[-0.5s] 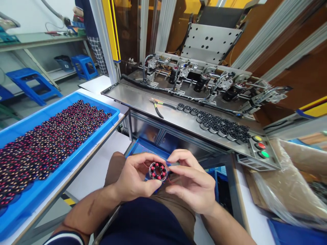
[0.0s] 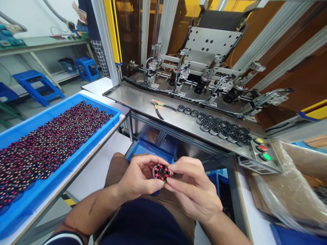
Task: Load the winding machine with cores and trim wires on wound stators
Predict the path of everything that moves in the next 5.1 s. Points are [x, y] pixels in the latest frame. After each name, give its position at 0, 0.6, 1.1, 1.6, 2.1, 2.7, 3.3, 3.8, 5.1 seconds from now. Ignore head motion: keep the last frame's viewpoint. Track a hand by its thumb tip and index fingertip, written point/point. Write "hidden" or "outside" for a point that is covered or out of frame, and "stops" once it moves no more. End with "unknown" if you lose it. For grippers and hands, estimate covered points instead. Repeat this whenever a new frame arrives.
round wound stator with red coils: [161, 173] [160, 172] [162, 166] [162, 169] [165, 168] [163, 172] [163, 173] [165, 177] [168, 163]
left hand: [168, 186]/[168, 167] [168, 180]/[161, 163] [154, 168]/[162, 161] [153, 182]/[148, 161] [164, 181]/[161, 163] [164, 182]/[160, 163] [157, 179]/[158, 168] [162, 171]/[171, 178] [163, 173]/[166, 158]
right hand: [170, 180]/[166, 184] [172, 173]/[168, 177] [175, 168]/[171, 174] [175, 166]/[171, 174] [178, 171]/[174, 178] [169, 166]/[169, 177] [171, 165]/[169, 175] [176, 180]/[172, 182] [182, 164]/[178, 170]

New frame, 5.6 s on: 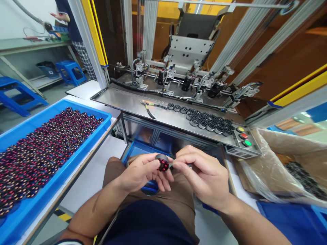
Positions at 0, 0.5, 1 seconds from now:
left hand: [161, 164]/[172, 166] [159, 155]/[178, 180] [155, 149]/[176, 176]

